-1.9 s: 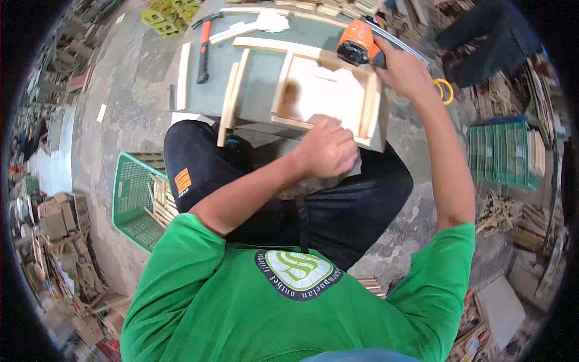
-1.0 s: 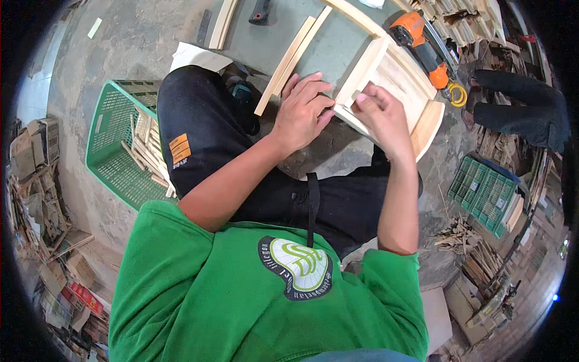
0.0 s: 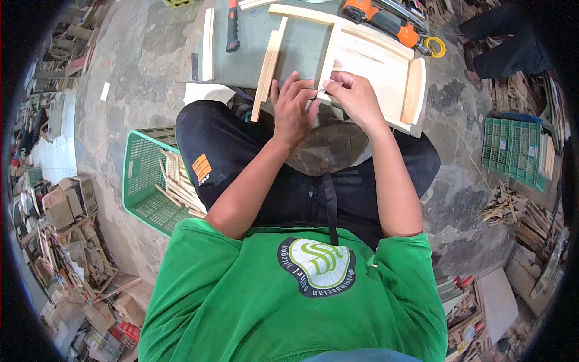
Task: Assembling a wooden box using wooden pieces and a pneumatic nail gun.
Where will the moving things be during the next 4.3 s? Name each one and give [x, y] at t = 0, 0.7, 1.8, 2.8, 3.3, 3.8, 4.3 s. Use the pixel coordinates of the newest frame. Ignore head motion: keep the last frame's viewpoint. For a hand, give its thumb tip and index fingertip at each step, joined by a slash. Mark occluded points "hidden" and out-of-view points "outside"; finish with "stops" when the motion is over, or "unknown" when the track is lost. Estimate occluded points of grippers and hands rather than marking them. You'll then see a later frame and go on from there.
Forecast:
orange pneumatic nail gun: [384, 18] [376, 12] [358, 155] [338, 142] [339, 142] [338, 142] [395, 158]
left hand: [316, 102]/[315, 95] [312, 99]/[328, 68] [314, 95]/[332, 63] stops
right hand: [327, 83]/[328, 80] [381, 24]/[389, 0] [362, 186]/[367, 141] [346, 158]/[338, 135] [344, 159]/[337, 137] [346, 158]/[338, 136] [394, 188]/[399, 145]

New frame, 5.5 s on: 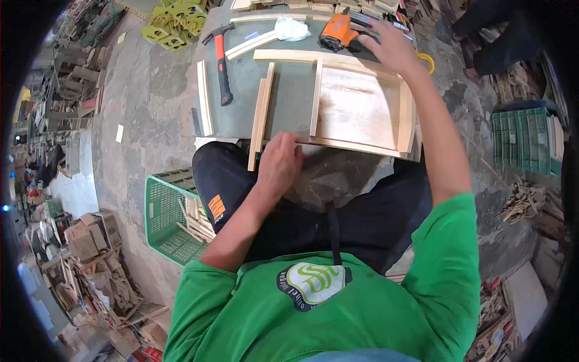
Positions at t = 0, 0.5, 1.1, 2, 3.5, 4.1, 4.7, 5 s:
wooden box: [362, 107] [362, 107] [362, 107] [365, 111] [345, 97] [353, 104] stops
pair of short pale wood strips: [204, 98] [201, 86] [197, 82] [255, 90] [337, 130] stops
left hand: [305, 150]/[305, 140] [221, 101]/[217, 108] [199, 107]/[186, 99] [250, 134]/[241, 117] [296, 133]/[286, 129] [298, 131]/[291, 128] [297, 133]/[291, 125] [293, 129]/[288, 122]
right hand: [363, 36]/[369, 16] [443, 129]/[439, 141] [464, 328]/[479, 204] [401, 119]/[419, 101] [386, 121]/[392, 115] [383, 131]/[386, 130] [380, 135]/[390, 131] [379, 138]/[389, 129]

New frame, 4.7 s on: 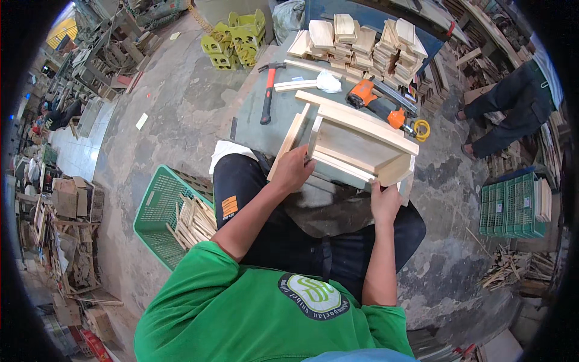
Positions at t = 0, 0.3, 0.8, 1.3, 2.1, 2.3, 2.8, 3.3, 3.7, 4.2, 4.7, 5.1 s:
white plastic glue bag: [328, 82] [328, 82] [328, 82] [329, 87] [372, 172] [368, 183] [434, 166] [433, 180] [425, 186] [425, 187] [423, 190] [355, 148]
left hand: [313, 162]/[310, 155] [310, 159]/[307, 154] [298, 116]/[291, 121] [325, 92]/[316, 88] [352, 163]/[360, 153] [311, 148]/[313, 132] [227, 154]/[220, 150] [226, 152]/[219, 148] [226, 152]/[219, 148] [226, 152]/[220, 148] [226, 152]/[219, 149] [231, 153]/[224, 149]
right hand: [377, 180]/[386, 179] [376, 183]/[385, 178] [423, 229]/[416, 232] [415, 220]/[410, 226] [389, 170]/[372, 141] [371, 180]/[368, 153] [432, 156]/[431, 151] [425, 173]/[430, 166] [416, 180]/[418, 177] [416, 182]/[418, 179] [410, 182]/[413, 181] [338, 143]/[343, 142]

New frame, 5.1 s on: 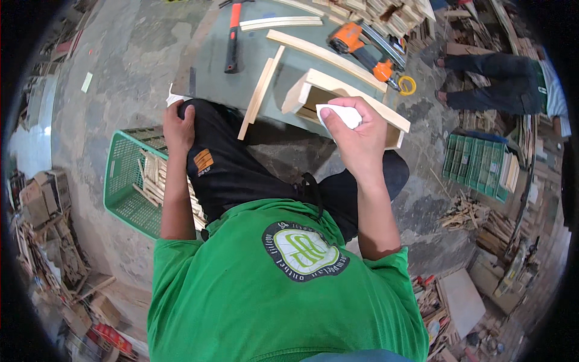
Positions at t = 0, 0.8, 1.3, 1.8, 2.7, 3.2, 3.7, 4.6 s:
white plastic glue bag: [341, 116] [380, 139] [402, 154] [400, 159] [283, 150] [253, 59] stops
long wooden slat: [255, 99] [255, 99] [255, 99] [255, 99] [254, 97] [182, 128] [272, 147] [359, 144]
left hand: [189, 106]/[181, 101] [190, 106]/[181, 101] [186, 107]/[178, 102] [184, 105]/[177, 101] [247, 125]/[236, 122] [218, 145]/[217, 140] [233, 111]/[243, 113] [311, 127]/[327, 109]

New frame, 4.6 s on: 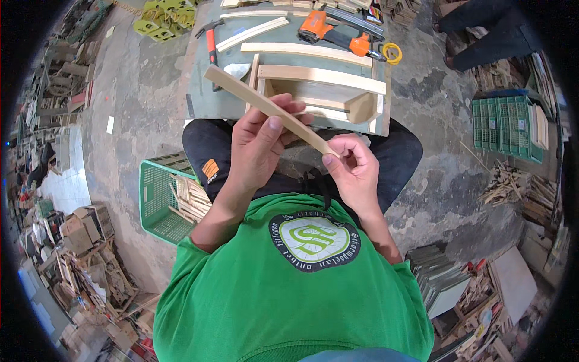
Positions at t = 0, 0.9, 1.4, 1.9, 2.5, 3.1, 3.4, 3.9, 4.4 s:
long wooden slat: [273, 110] [317, 114] [318, 95] [326, 95] [327, 106] [324, 114] [324, 115] [330, 113] [321, 93]
left hand: [267, 114]/[282, 95] [230, 106]/[241, 101] [246, 85]/[249, 82] [254, 90]/[257, 85] [237, 104]/[237, 94] [233, 106]/[230, 97] [240, 110]/[231, 106] [249, 105]/[246, 102] [252, 84]/[252, 85]
right hand: [325, 156]/[329, 147] [381, 131]/[384, 126] [385, 113]/[388, 106] [394, 115]/[398, 109] [405, 130]/[420, 124] [400, 142]/[417, 136] [397, 142]/[419, 136] [401, 136]/[419, 129] [385, 112]/[393, 108]

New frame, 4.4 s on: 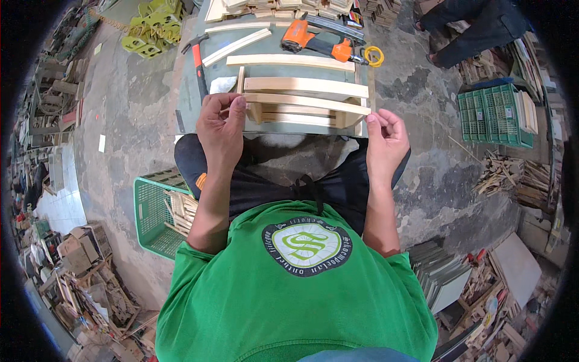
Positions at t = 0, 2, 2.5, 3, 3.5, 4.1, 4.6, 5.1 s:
left hand: [240, 97]/[240, 98] [326, 116]/[329, 102] [347, 118]/[351, 111] [350, 119]/[347, 117] [347, 118]/[348, 116] [355, 117]/[349, 115] [353, 118]/[348, 114] [347, 116]/[349, 114]
right hand: [371, 115]/[378, 110] [357, 121]/[360, 112] [351, 123]/[355, 113] [352, 129]/[354, 114] stops

